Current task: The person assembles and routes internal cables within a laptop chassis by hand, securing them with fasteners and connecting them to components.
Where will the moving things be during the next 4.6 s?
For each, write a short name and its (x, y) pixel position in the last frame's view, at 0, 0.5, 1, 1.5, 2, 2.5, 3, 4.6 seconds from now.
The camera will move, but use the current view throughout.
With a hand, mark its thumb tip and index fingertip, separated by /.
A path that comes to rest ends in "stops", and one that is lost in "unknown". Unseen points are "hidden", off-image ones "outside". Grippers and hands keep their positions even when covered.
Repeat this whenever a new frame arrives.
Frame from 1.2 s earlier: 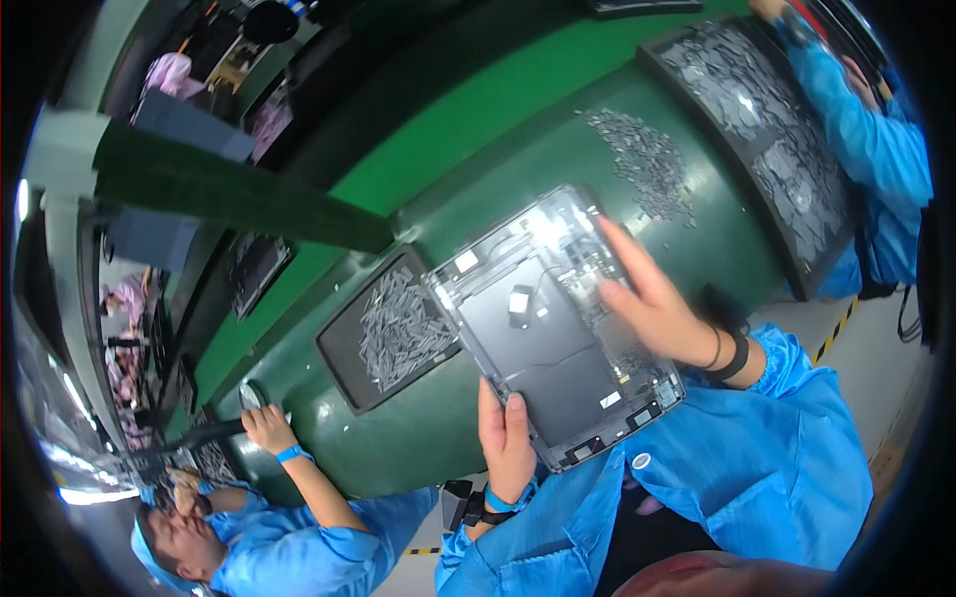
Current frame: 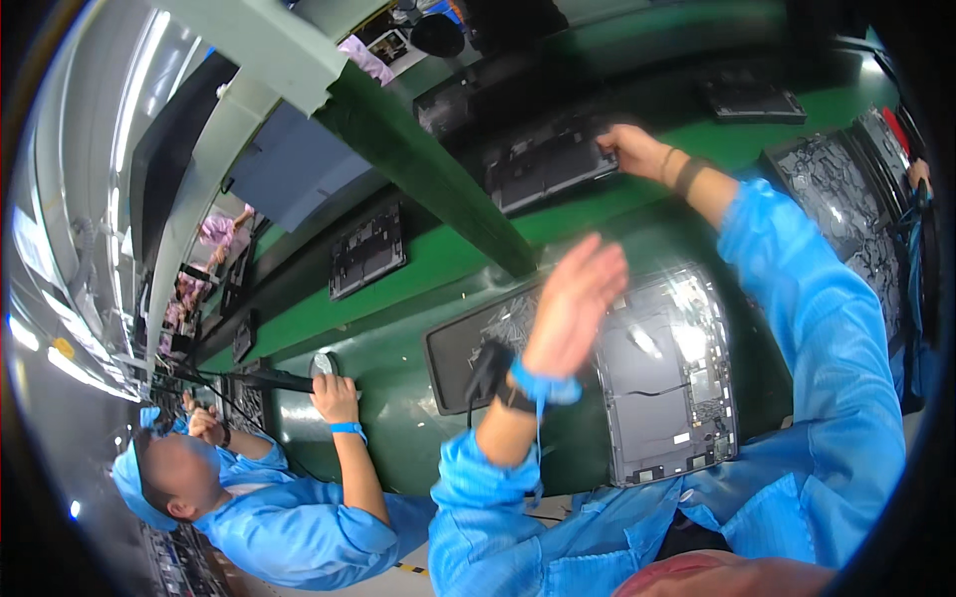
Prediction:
open laptop chassis: (550, 164) (529, 178) stops
open laptop chassis: (751, 100) (751, 102) (759, 93) (724, 88) (682, 206) (650, 375) stops
left hand: (598, 262)/(592, 237) (555, 390)/(565, 363) (567, 379)/(579, 359) (616, 282)/(626, 264) (669, 222)/(668, 207) (594, 423)/(583, 363) (568, 407)/(563, 397) (535, 346)/(530, 341)
right hand: (597, 142)/(592, 138) (720, 69)/(721, 66) (791, 88)/(803, 91) (777, 77)/(772, 79) (753, 233)/(736, 226) (776, 307)/(767, 308) (762, 339)/(763, 330) (764, 274)/(762, 259)

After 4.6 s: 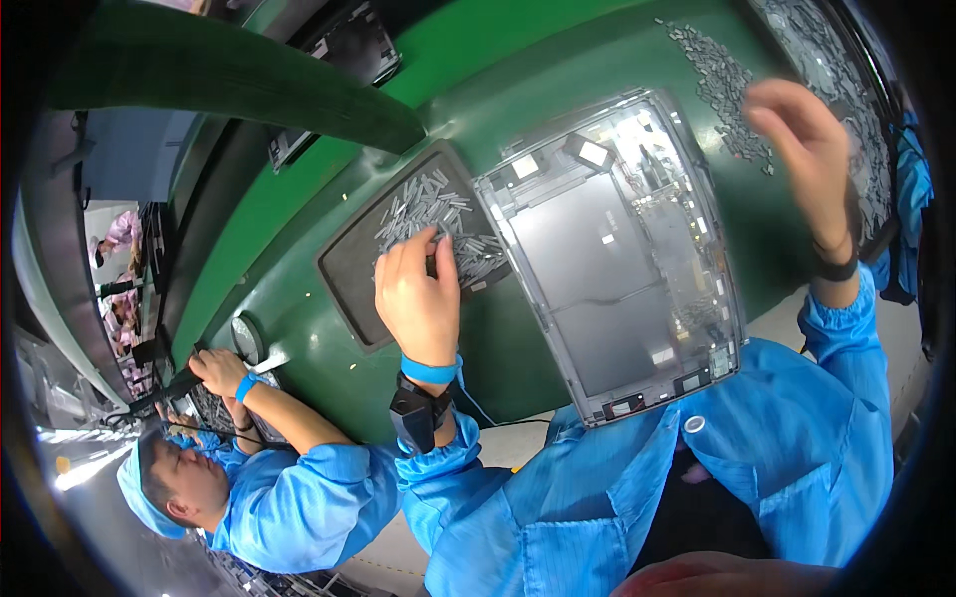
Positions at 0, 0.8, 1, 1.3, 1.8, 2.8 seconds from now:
small gray strip: hidden (435, 234) (516, 256) (522, 266) (548, 271) hidden
left hand: (445, 242)/(437, 236) (436, 245)/(428, 246) (501, 267)/(495, 262) (505, 274)/(505, 264) (532, 284)/(541, 270) (550, 133)/(550, 118)
right hand: (754, 114)/(749, 94) (641, 124)/(646, 116) (657, 121)/(657, 107) (663, 108)/(654, 90) (657, 123)/(641, 98) (671, 100)/(663, 94)

